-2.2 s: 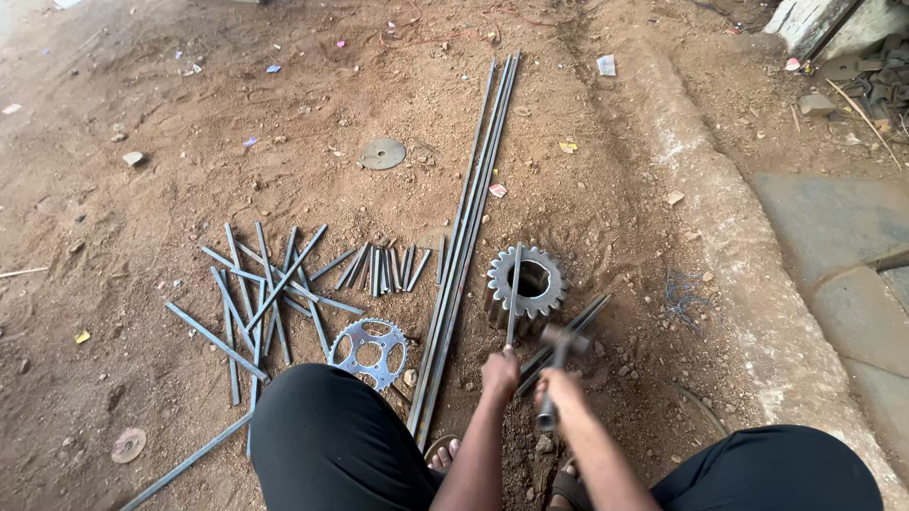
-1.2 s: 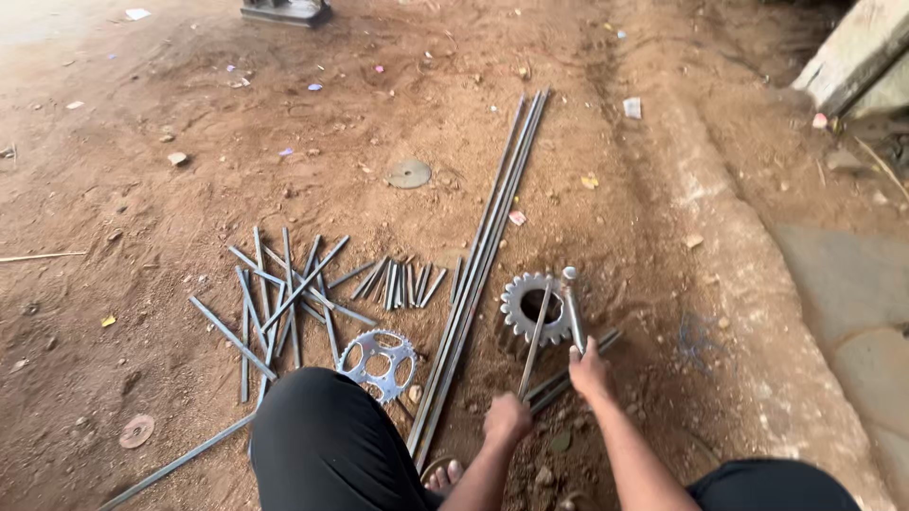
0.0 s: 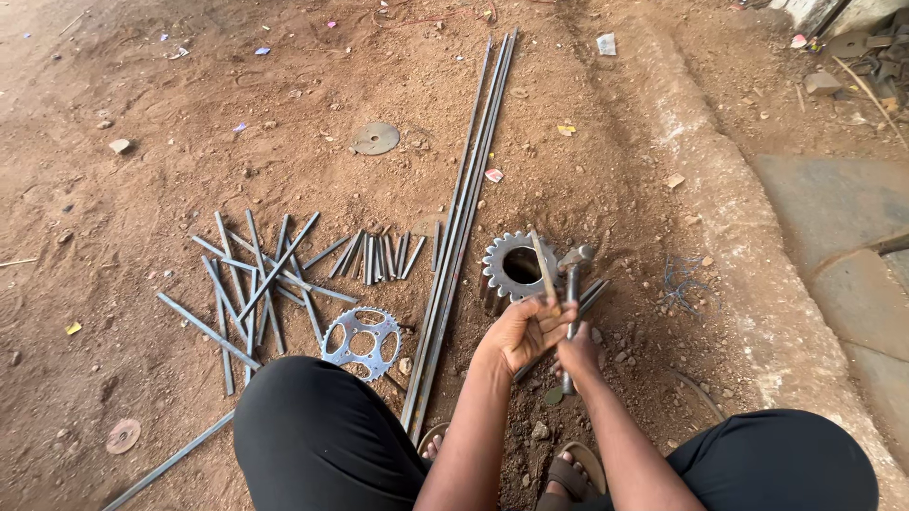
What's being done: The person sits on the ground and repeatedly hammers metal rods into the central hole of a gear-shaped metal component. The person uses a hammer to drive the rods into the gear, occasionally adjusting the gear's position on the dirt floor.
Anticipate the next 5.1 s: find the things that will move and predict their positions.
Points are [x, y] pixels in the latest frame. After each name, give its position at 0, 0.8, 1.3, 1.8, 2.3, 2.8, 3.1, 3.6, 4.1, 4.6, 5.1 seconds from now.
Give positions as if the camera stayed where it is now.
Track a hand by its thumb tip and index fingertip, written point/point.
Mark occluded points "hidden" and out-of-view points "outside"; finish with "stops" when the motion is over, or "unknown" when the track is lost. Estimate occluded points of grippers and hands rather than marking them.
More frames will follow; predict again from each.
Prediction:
metal-handled hammer: [571, 302] [544, 293] [549, 310] [553, 315] [558, 320] [550, 321] [549, 331] [547, 349] [544, 368] [551, 316] [613, 256]
short square steel rod: [545, 270] [518, 266] [517, 281] [550, 271] [546, 258] [539, 263] [518, 265] [482, 268] [531, 271] [529, 272] [522, 263]
left hand: [547, 303]/[554, 302] [512, 313]/[512, 334] [513, 328]/[516, 345] [560, 303]/[573, 299] [551, 271]/[556, 290] [557, 284]/[560, 292] [572, 302]/[582, 318] [496, 289]/[500, 299] [528, 283]/[548, 299] [536, 322]/[544, 328] [516, 314]/[514, 332]
right hand: [561, 329]/[570, 325] [545, 328]/[546, 337] [547, 337]/[547, 355] [537, 336]/[547, 343] [538, 338]/[552, 334] [540, 337]/[546, 347] [523, 336]/[534, 345] [518, 336]/[534, 340] [536, 356]/[548, 356] [541, 338]/[543, 357] [592, 305]/[577, 310]

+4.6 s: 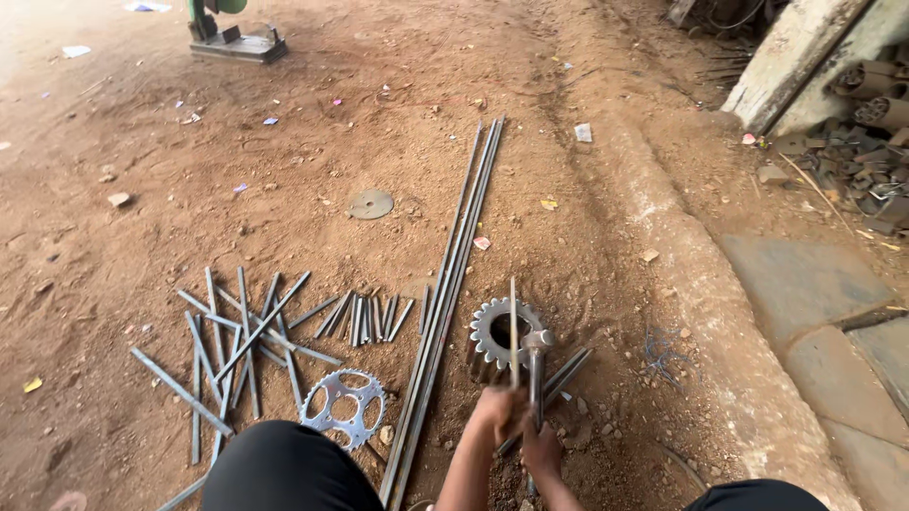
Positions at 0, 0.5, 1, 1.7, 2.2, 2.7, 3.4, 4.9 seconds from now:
metal-handled hammer: [535, 386] [594, 328] [548, 376] [540, 400] [543, 399] [538, 395] [531, 379] [525, 405]
short square steel rod: [514, 341] [507, 332] [499, 324] [503, 356] [503, 354] [507, 354] [502, 353] [516, 348]
left hand: [521, 392]/[529, 398] [501, 384]/[499, 402] [498, 383]/[495, 399] [496, 371]/[516, 394] [493, 354]/[510, 390] [492, 352]/[511, 392] [500, 410]/[490, 404] [517, 367]/[534, 370]
right hand: [526, 409]/[528, 429] [576, 375]/[562, 380] [541, 419]/[538, 435] [534, 421]/[529, 453] [540, 423]/[533, 454] [529, 426]/[532, 448] [531, 415]/[532, 442] [520, 420]/[523, 443]

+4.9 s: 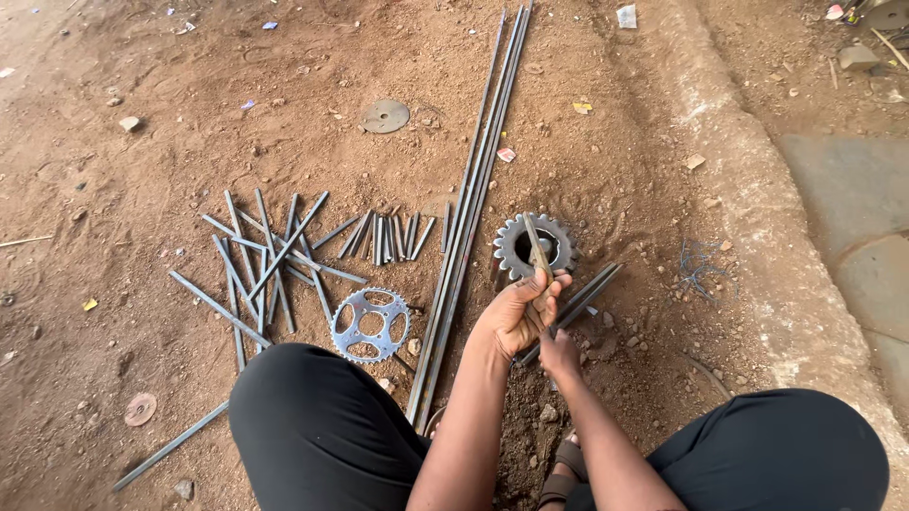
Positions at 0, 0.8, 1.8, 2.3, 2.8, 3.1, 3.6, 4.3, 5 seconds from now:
metal-handled hammer: [548, 309] [551, 307] [549, 288] [568, 261] [560, 302] [554, 301] [553, 300] [551, 294] [546, 298]
short square steel rod: [538, 251] [542, 248] [522, 259] [526, 238] [506, 249] [515, 273] [537, 278] [544, 287] [510, 274]
left hand: [539, 271]/[557, 273] [537, 257]/[557, 275] [521, 319]/[536, 322] [517, 289]/[524, 311] [511, 307]/[506, 320] [514, 343]/[506, 342] [537, 304]/[547, 325] [550, 285]/[566, 296] [514, 292]/[499, 274]
right hand: [543, 324]/[545, 345] [534, 328]/[538, 340] [549, 321]/[547, 343] [555, 300]/[552, 311] [559, 337]/[560, 355] [551, 334]/[553, 354] [546, 339]/[551, 348] [542, 332]/[539, 340] [539, 329]/[539, 349]

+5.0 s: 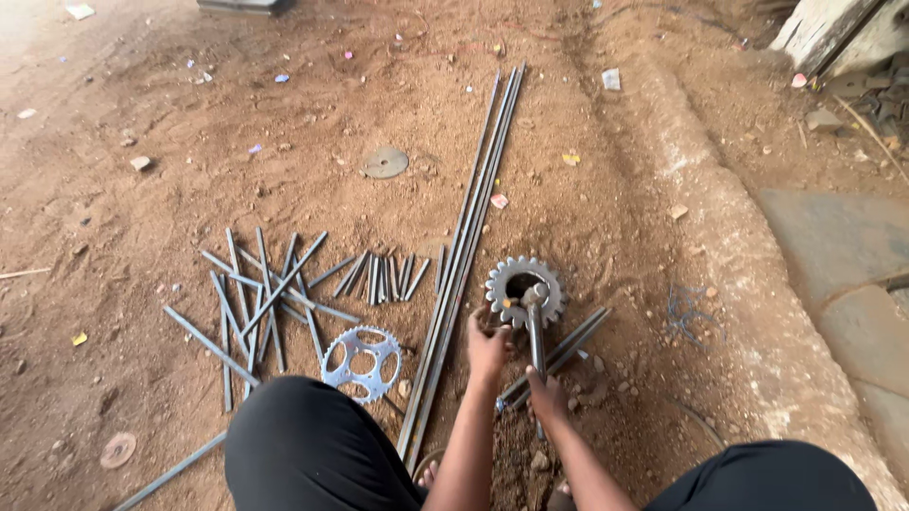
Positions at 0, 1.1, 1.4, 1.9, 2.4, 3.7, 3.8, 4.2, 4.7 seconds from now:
metal-handled hammer: [537, 338] [531, 337] [532, 343] [534, 336] [534, 337] [574, 244] [632, 208] [584, 297] [649, 182]
short square steel rod: [500, 312] [485, 364] [472, 379] [487, 359] [499, 363] [496, 337] stops
left hand: [504, 330]/[489, 312] [450, 288]/[471, 295] [467, 340]/[471, 349] [496, 350]/[486, 357] [502, 363]/[511, 376] [499, 348]/[499, 370] stops
right hand: [530, 368]/[531, 389] [523, 364]/[525, 384] [518, 359]/[526, 380] [522, 356]/[527, 379] [526, 366]/[532, 391] [561, 301]/[553, 313] [608, 271]/[595, 284] [531, 298]/[541, 312] [592, 284]/[588, 273]

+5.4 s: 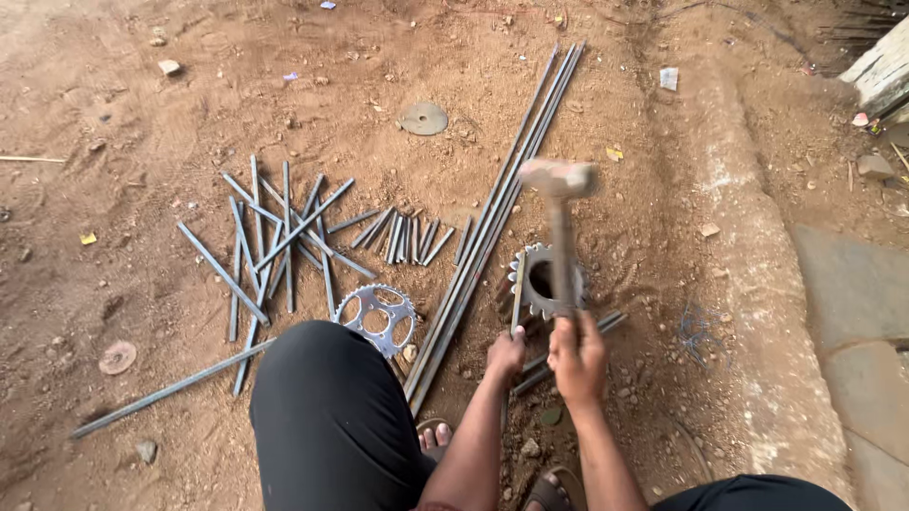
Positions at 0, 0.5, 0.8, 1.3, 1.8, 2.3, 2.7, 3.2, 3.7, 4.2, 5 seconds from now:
metal-handled hammer: [562, 248] [784, 201] [533, 276] [799, 211] [570, 257] [704, 268] [571, 332] [572, 333] [569, 333] stops
short square steel rod: [514, 326] [518, 316] [515, 309] [514, 306] [513, 311] [517, 313] [516, 319] [523, 314] [547, 299] [570, 284] [581, 280]
left hand: [519, 326]/[515, 340] [514, 324]/[512, 349] [513, 314]/[507, 337] [511, 317]/[505, 341] [513, 321]/[508, 346] [513, 326]/[510, 349] [517, 329]/[511, 353] [527, 331]/[517, 334] [547, 320]/[554, 333] [569, 298]/[576, 304] [582, 286]/[593, 300]
right hand: [562, 324]/[554, 320] [840, 205]/[804, 187] [534, 313]/[548, 312] [773, 207]/[782, 178] [557, 305]/[557, 314] [603, 252]/[617, 244] [552, 368]/[556, 379] [553, 371]/[553, 381] [549, 367]/[549, 376] stops

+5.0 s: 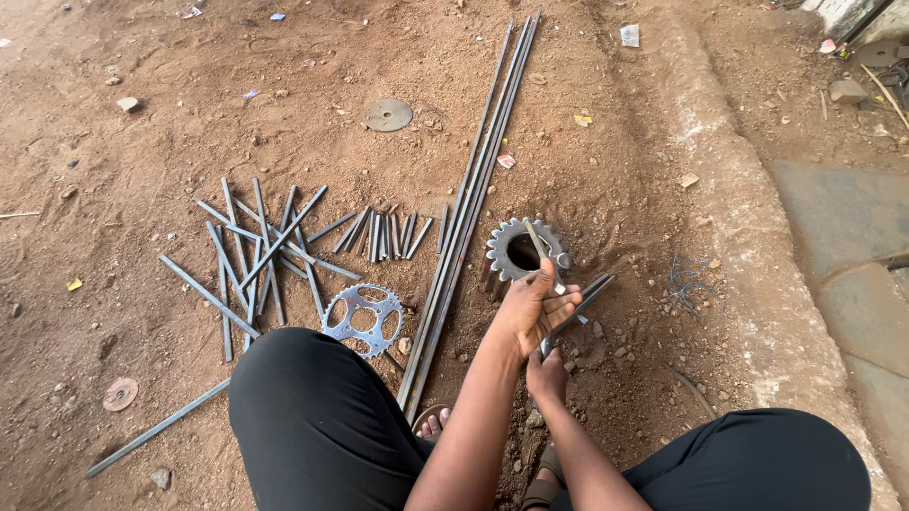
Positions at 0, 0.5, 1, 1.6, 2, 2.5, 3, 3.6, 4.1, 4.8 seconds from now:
metal-handled hammer: [550, 315] [549, 316] [547, 313] [587, 230] [561, 261] [545, 290] [550, 307] [552, 318] [549, 317] [551, 308]
short square steel rod: [543, 254] [542, 252] [537, 249] [519, 274] [516, 262] [519, 250] [540, 263] [546, 252] [545, 257] [534, 250]
left hand: [543, 260]/[558, 272] [544, 262]/[559, 266] [546, 260]/[557, 268] [512, 327]/[514, 347] [512, 303]/[512, 326] [514, 287]/[517, 313] [534, 282]/[551, 294] [550, 274]/[562, 273] [546, 269]/[571, 278] [541, 280]/[552, 290]
right hand: [535, 351]/[541, 352] [535, 348]/[542, 353] [535, 347]/[539, 356] [565, 273]/[567, 281] [549, 309]/[548, 319] [537, 322]/[544, 334] [537, 340]/[544, 352] [540, 348]/[546, 360] [536, 349]/[545, 357] [543, 340]/[540, 360]

